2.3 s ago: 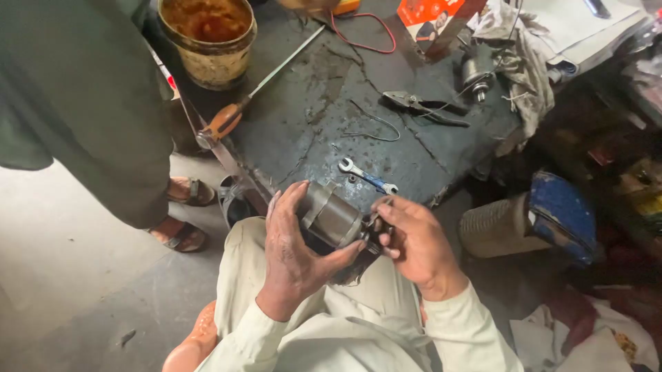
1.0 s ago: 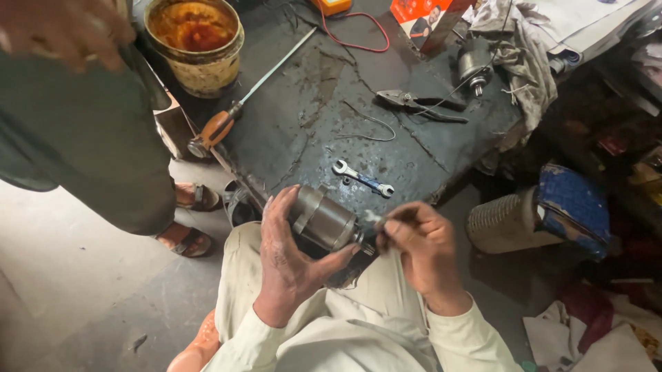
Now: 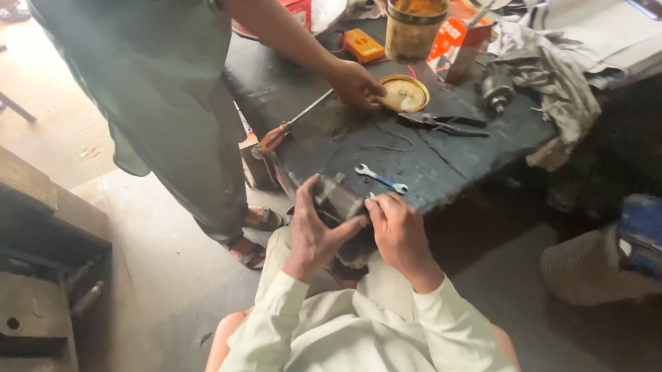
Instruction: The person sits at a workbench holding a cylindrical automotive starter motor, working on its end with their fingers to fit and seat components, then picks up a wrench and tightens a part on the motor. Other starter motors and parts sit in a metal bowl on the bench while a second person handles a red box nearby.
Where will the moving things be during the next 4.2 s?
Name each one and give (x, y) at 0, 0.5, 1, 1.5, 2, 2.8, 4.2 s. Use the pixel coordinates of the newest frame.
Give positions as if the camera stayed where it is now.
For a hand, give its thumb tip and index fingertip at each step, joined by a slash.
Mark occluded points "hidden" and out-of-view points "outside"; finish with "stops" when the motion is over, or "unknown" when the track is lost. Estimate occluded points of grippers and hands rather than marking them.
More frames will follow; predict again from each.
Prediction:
left hand: (362, 222)/(315, 177) (363, 210)/(322, 163) (364, 212)/(320, 168) (363, 213)/(317, 168) (361, 212)/(315, 168) stops
right hand: (370, 202)/(373, 205) (375, 193)/(377, 191) (374, 199)/(374, 196) (372, 189)/(370, 199) (371, 192)/(369, 194) (369, 189)/(366, 192) (368, 185)/(365, 193)

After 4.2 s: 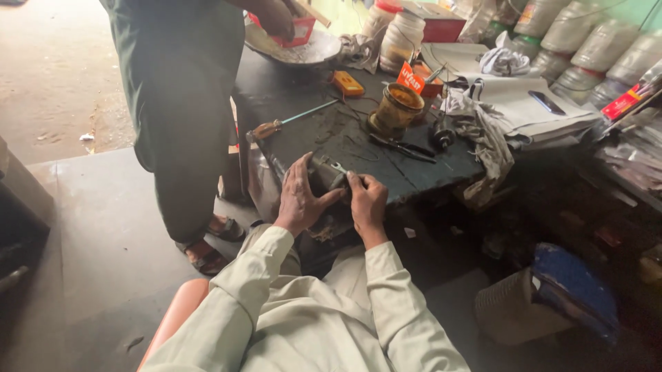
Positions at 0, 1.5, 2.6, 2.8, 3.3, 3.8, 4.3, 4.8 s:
small silver open-end wrench: (352, 176) (357, 173) (351, 170) (350, 171) (352, 171) (350, 173) (365, 183) (355, 189)
right hand: (350, 173)/(346, 181) (350, 170)/(350, 175) (347, 168)/(344, 175) (348, 171)/(345, 173) (348, 171)/(346, 173) (353, 170)/(348, 173) (369, 180)/(361, 182) (348, 189)/(352, 182)

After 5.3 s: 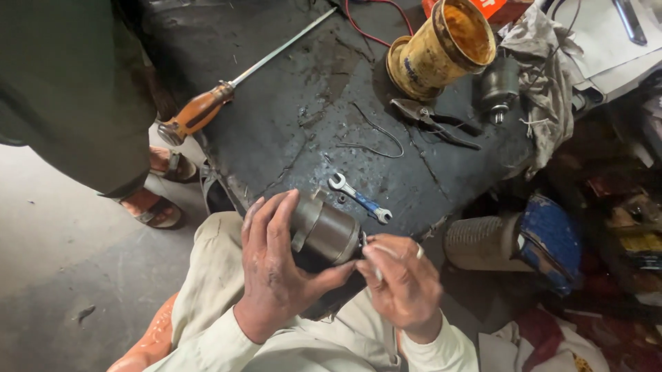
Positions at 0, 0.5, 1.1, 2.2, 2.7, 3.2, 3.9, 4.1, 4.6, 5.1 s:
small silver open-end wrench: (372, 258) (396, 233) (380, 254) (383, 225) (381, 256) (381, 226) (383, 251) (378, 223) (376, 258) (381, 218)
right hand: (355, 262)/(371, 246) (396, 232)/(394, 224) (369, 251)/(377, 239) (386, 219)/(374, 225) (371, 255)/(377, 243) (387, 219)/(374, 226) (375, 247)/(380, 238) (384, 215)/(373, 221) (368, 255)/(376, 245) (391, 208)/(378, 216)

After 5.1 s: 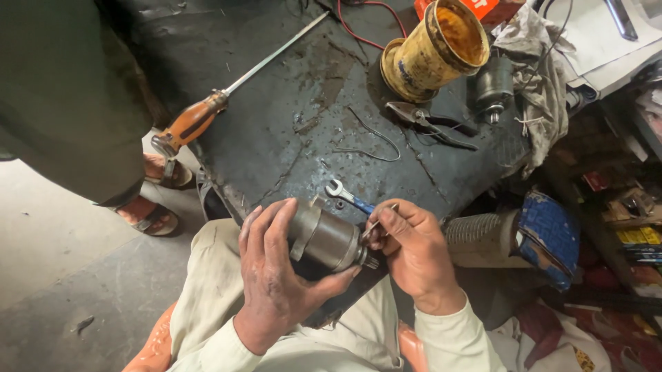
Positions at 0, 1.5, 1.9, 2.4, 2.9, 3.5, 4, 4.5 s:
small silver open-end wrench: (379, 221) (387, 233) (383, 245) (382, 232) (370, 243) (369, 237) (370, 244) (380, 234)
right hand: (388, 211)/(375, 219) (392, 235)/(383, 230) (381, 244)/(377, 237) (401, 224)/(388, 225) (371, 244)/(372, 233) (375, 238)/(365, 239) (369, 240)/(373, 229) (371, 236)/(366, 237)

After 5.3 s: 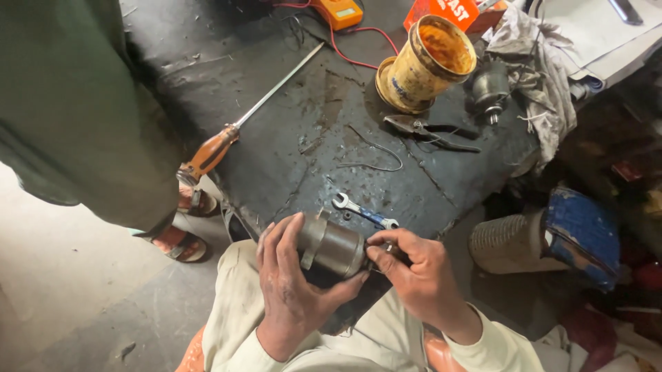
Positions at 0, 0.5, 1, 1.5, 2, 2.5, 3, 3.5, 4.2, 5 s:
small silver open-end wrench: (383, 248) (383, 252) (387, 258) (376, 249) (413, 237) (403, 247) (390, 252) (373, 227) (381, 243) (383, 253)
left hand: (358, 274)/(296, 217) (357, 277)/(297, 217) (357, 274)/(298, 217) (359, 275)/(298, 216) (366, 273)/(309, 206) (359, 263)/(321, 205) (359, 264)/(321, 208) stops
right hand: (373, 251)/(373, 245) (371, 252)/(373, 243) (370, 248)/(373, 239) (370, 247)/(372, 240) (401, 239)/(401, 227) (401, 257)/(394, 246) (381, 255)/(383, 246) (380, 216)/(370, 222) (378, 244)/(375, 239) (376, 253)/(379, 244)

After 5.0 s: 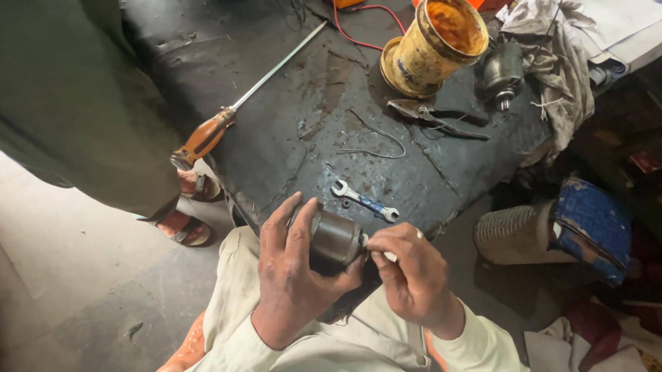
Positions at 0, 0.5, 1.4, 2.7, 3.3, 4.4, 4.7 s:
small silver open-end wrench: (381, 250) (392, 238) (388, 232) (387, 237) (387, 232) (392, 221) (368, 248)
right hand: (374, 249)/(377, 241) (395, 239)/(387, 234) (393, 233)/(386, 229) (392, 239)/(385, 233) (392, 231)/(384, 225) (398, 220)/(386, 218) (367, 252)/(369, 243)

